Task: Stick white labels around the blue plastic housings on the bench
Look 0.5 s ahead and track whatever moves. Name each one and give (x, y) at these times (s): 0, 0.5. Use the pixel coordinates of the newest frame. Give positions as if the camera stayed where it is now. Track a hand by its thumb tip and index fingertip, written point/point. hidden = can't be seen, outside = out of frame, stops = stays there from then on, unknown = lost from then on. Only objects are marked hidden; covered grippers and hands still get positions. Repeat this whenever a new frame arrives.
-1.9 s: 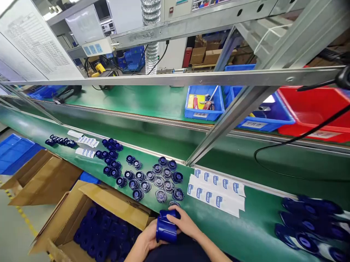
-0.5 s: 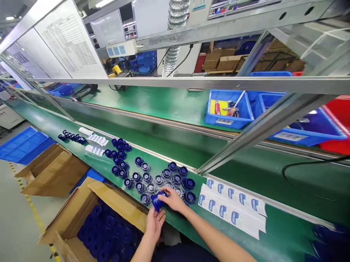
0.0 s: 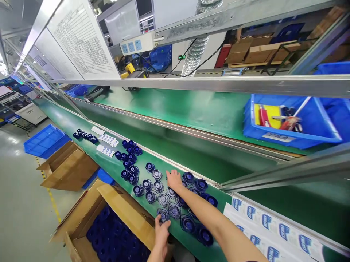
right hand: (163, 178)/(163, 171) (149, 173)/(148, 166)

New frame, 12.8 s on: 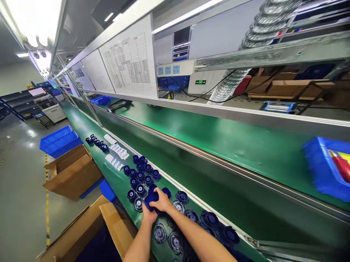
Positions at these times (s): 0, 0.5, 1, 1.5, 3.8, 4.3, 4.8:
bunch of blue plastic housings: (151, 197) (157, 202) (157, 218) (161, 225) hidden hidden hidden
left hand: (150, 193)/(155, 192) (139, 217)/(141, 217) outside outside unknown
right hand: (151, 197)/(153, 193) (156, 207)/(157, 197) (159, 219)/(157, 208) (165, 232)/(158, 219) outside outside outside

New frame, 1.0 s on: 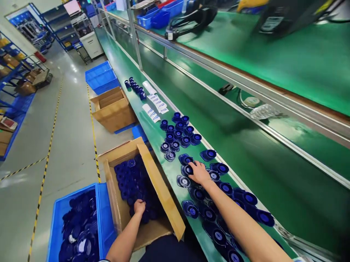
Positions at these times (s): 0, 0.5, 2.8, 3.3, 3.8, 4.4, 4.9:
bunch of blue plastic housings: hidden hidden (146, 217) (141, 218) (134, 232) (85, 251) (119, 246)
left hand: (142, 195)/(140, 195) (132, 189)/(127, 187) unknown
right hand: (189, 172)/(189, 164) (192, 183)/(187, 171) (151, 237)/(154, 225) (148, 227)/(150, 223) (142, 221)/(144, 212) (87, 257)/(95, 235) unknown

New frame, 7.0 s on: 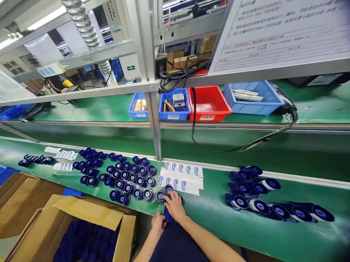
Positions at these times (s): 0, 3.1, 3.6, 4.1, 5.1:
labelled blue plastic housing: hidden (256, 215) (263, 220) (282, 238) outside
labelled blue plastic housing: hidden (290, 211) (298, 216) (344, 260) outside
left hand: (160, 208)/(160, 209) (250, 200)/(248, 200) (255, 215)/(253, 207) (278, 235)/(273, 230) outside
right hand: (166, 203)/(164, 197) (270, 205)/(272, 203) (287, 214)/(288, 210) (324, 251)/(320, 243) outside

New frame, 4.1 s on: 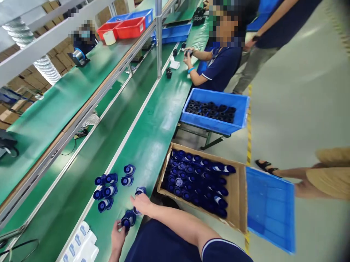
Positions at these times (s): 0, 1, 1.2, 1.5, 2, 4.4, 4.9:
labelled blue plastic housing: (128, 221) (178, 167) (181, 165) (180, 165) hidden hidden hidden
labelled blue plastic housing: (140, 195) (192, 172) (191, 169) (191, 168) hidden hidden hidden
labelled blue plastic housing: (129, 170) (129, 170) (129, 170) (129, 170) (129, 170) (171, 192) (212, 185)
labelled blue plastic housing: (127, 181) (127, 181) (127, 181) (127, 181) (127, 181) (178, 207) (194, 198)
left hand: (126, 222)/(125, 221) (177, 164)/(177, 166) (180, 163)/(180, 165) (182, 167)/(180, 168) (146, 188)/(148, 190) (174, 209)/(175, 207) (186, 200)/(188, 199)
right hand: (133, 207)/(132, 200) (196, 170)/(198, 171) (192, 168)/(195, 168) (192, 169)/(195, 170) (162, 169)/(163, 169) (181, 188)/(180, 186) (219, 182)/(214, 182)

